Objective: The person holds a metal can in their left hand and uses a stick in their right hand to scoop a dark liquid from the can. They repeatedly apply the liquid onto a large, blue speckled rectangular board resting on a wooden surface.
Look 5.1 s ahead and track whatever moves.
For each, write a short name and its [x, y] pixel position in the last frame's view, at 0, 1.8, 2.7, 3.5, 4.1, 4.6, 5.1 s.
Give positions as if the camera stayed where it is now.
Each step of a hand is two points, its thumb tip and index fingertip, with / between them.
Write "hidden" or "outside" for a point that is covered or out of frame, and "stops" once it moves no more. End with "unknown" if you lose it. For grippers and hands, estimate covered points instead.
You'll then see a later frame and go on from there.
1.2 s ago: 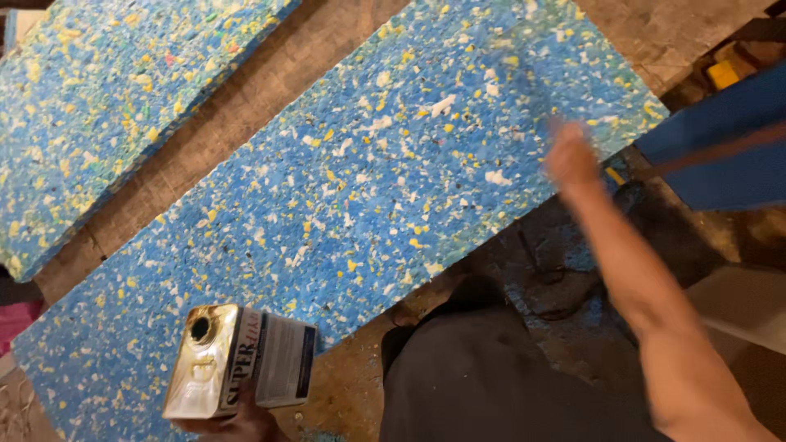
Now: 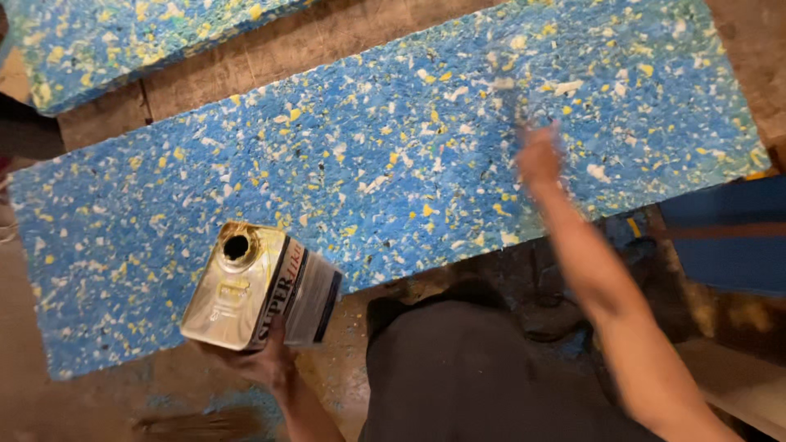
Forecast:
rectangular metal can: [260, 289] [257, 356] [288, 293] [321, 282] [306, 284] [322, 286] [383, 351]
long flat stick: [515, 98] [363, 291] [605, 178] [569, 208] [557, 157] [494, 232] [539, 297]
left hand: [277, 322]/[190, 339] [298, 418]/[239, 349] [304, 322]/[208, 337] [316, 303]/[252, 329] [330, 305]/[249, 324] [296, 321]/[287, 292] [409, 395]/[344, 348]
right hand: [522, 146]/[515, 124] [395, 289]/[410, 307] [591, 235]/[581, 230] [619, 234]/[601, 213] [578, 214]/[575, 196] [565, 287]/[546, 273] [657, 353]/[617, 311]

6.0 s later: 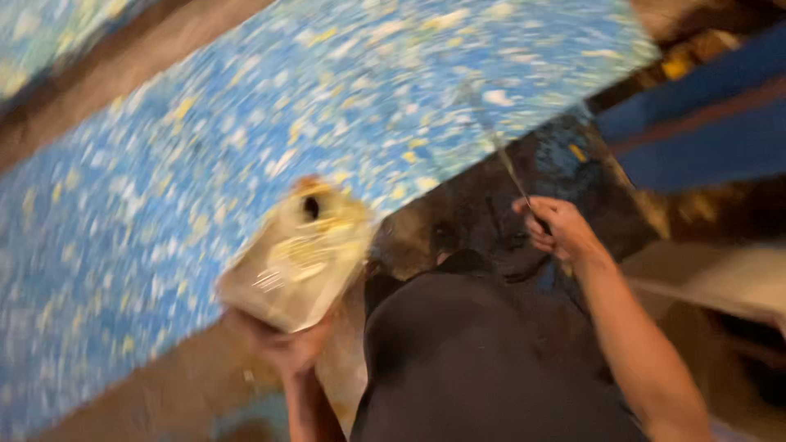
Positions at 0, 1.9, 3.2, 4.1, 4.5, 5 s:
rectangular metal can: [298, 258] [281, 277] [196, 292] [209, 266] [211, 274] [206, 274]
long flat stick: [506, 160] [462, 194] [543, 150] [427, 166] [392, 181] [394, 220]
left hand: [230, 316]/[268, 266] [314, 324]/[236, 290] [212, 306]/[110, 353] [242, 273]/[134, 300] [247, 282]/[137, 314] [238, 290]/[132, 317]
right hand: [531, 207]/[519, 216] [579, 235]/[537, 204] [560, 210]/[555, 187] [475, 209]/[460, 195] [448, 221]/[427, 198] [429, 252]/[428, 262]

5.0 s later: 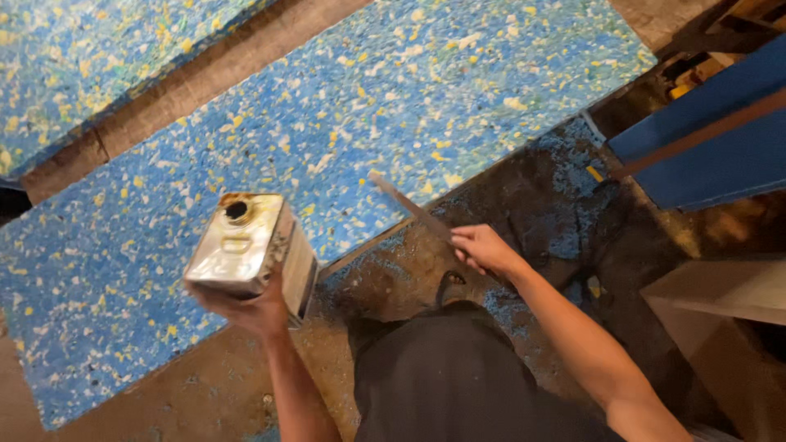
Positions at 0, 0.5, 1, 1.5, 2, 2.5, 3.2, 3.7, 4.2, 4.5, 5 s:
rectangular metal can: [252, 252] [137, 301] [58, 339] [85, 282] [66, 304] [73, 302] outside [1, 333] [4, 354] [55, 395] [146, 394]
long flat stick: [420, 214] [293, 234] [231, 270] [280, 222] [348, 78] [302, 95] [174, 199] [152, 220] [257, 266] [150, 331] [318, 315]
left hand: [279, 269]/[188, 285] [174, 341]/[80, 308] [103, 382]/[29, 329] [103, 334]/[11, 302] [89, 328]/outside [98, 331]/outside [35, 376]/outside [36, 368]/outside [40, 389]/outside [96, 439]/[8, 396] outside/[71, 420]
right hand: [454, 243]/[453, 252] [360, 251]/[347, 236] [244, 269]/[268, 269] [317, 254]/[319, 268] [364, 120]/[365, 100] [320, 142]/[313, 122] [212, 228]/[205, 212] [193, 246]/[181, 232] [296, 266]/[300, 259] [179, 322]/[181, 323] [360, 333]/[363, 328]

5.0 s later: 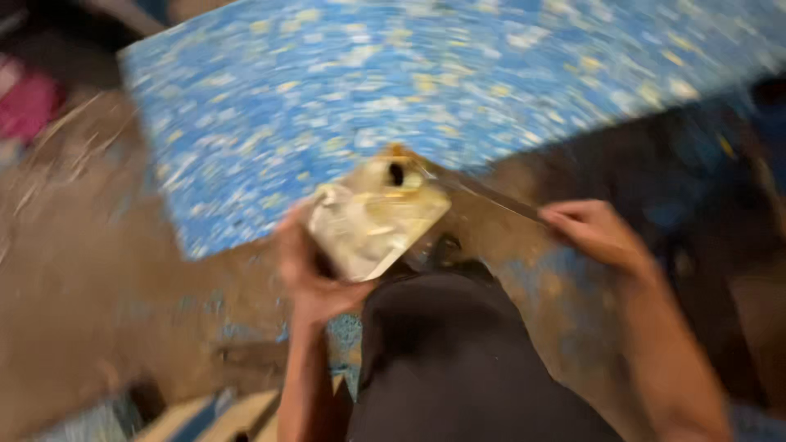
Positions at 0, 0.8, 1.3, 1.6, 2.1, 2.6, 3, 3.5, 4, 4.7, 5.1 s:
rectangular metal can: [375, 215] [311, 243] [313, 242] [305, 240] [277, 250] [281, 279] [291, 306] [366, 269] [259, 258] [183, 268] [161, 281]
long flat stick: [494, 196] hidden hidden [597, 165] [535, 212] [457, 271] [423, 279] [496, 231] hidden hidden hidden
left hand: [378, 283]/[304, 220] [324, 282]/[232, 273] [327, 283]/[234, 276] [316, 282]/[238, 267] [295, 301]/[196, 272] [301, 322]/[235, 265] [321, 363]/[276, 301] [360, 328]/[305, 275] [286, 311]/[162, 316] [212, 320]/[96, 327] [183, 325]/[72, 323]
right hand: [550, 222]/[544, 220] [661, 230]/[653, 207] [565, 249]/[562, 238] [582, 223]/[586, 200] [513, 256]/[509, 255] [564, 350]/[527, 298] [455, 294]/[456, 277] [540, 279]/[539, 297] [587, 243]/[583, 212] [471, 278]/[458, 245] [442, 274]/[442, 264]

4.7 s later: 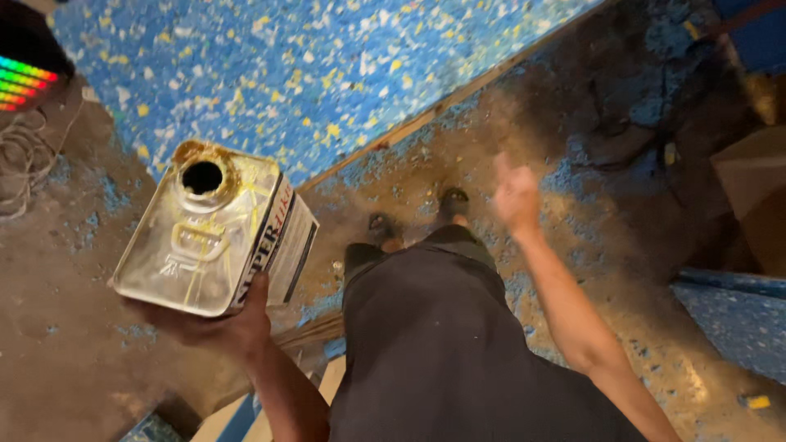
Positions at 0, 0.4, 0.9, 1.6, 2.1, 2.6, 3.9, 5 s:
rectangular metal can: [215, 231] [190, 255] [199, 249] [201, 218] [208, 204] [275, 156] [290, 86] [213, 122]
long flat stick: hidden hidden [451, 122] [398, 152] [402, 191] [430, 151] outside [333, 4]
left hand: [262, 282]/[139, 311] [228, 300]/[105, 319] [239, 293]/[114, 298] [246, 276]/[117, 259] [269, 261]/[182, 225] [327, 214]/[254, 166] [314, 123]/[220, 115] [288, 171]/[156, 112]
right hand: [503, 191]/[488, 156] [477, 192]/[474, 181] [473, 193]/[463, 166] [446, 222]/[445, 208] [458, 253]/[458, 234] [482, 217]/[485, 195] outside outside

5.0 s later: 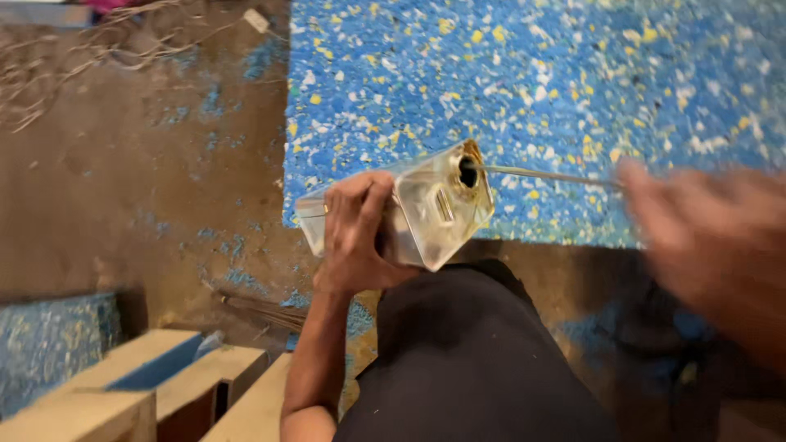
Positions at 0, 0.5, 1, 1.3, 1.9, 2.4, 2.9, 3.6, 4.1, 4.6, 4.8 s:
rectangular metal can: [411, 209] [434, 229] [417, 198] [406, 205] [417, 197] [414, 190] [433, 192] [449, 224] [438, 221] [383, 200] [384, 202]
long flat stick: [553, 176] [561, 228] [748, 140] outside [785, 101] [686, 79] [569, 150] [573, 218] [558, 255] [748, 222] outside
left hand: [434, 267]/[385, 188] [426, 284]/[380, 204] [424, 248]/[351, 227] [409, 239]/[346, 224] [420, 235]/[352, 209] [432, 236]/[353, 203] [442, 247]/[368, 192] [454, 285]/[427, 198] [429, 275]/[394, 188] [384, 236]/[313, 217] [382, 232]/[313, 213]
right hand: [653, 211]/[619, 185] [639, 267]/[624, 262] [702, 220]/[699, 205] outside [738, 166]/[751, 144] [662, 147]/[667, 125] [659, 220]/[626, 182] [663, 254]/[638, 228] [633, 314]/[621, 303] [695, 277]/[705, 261] [774, 273]/outside

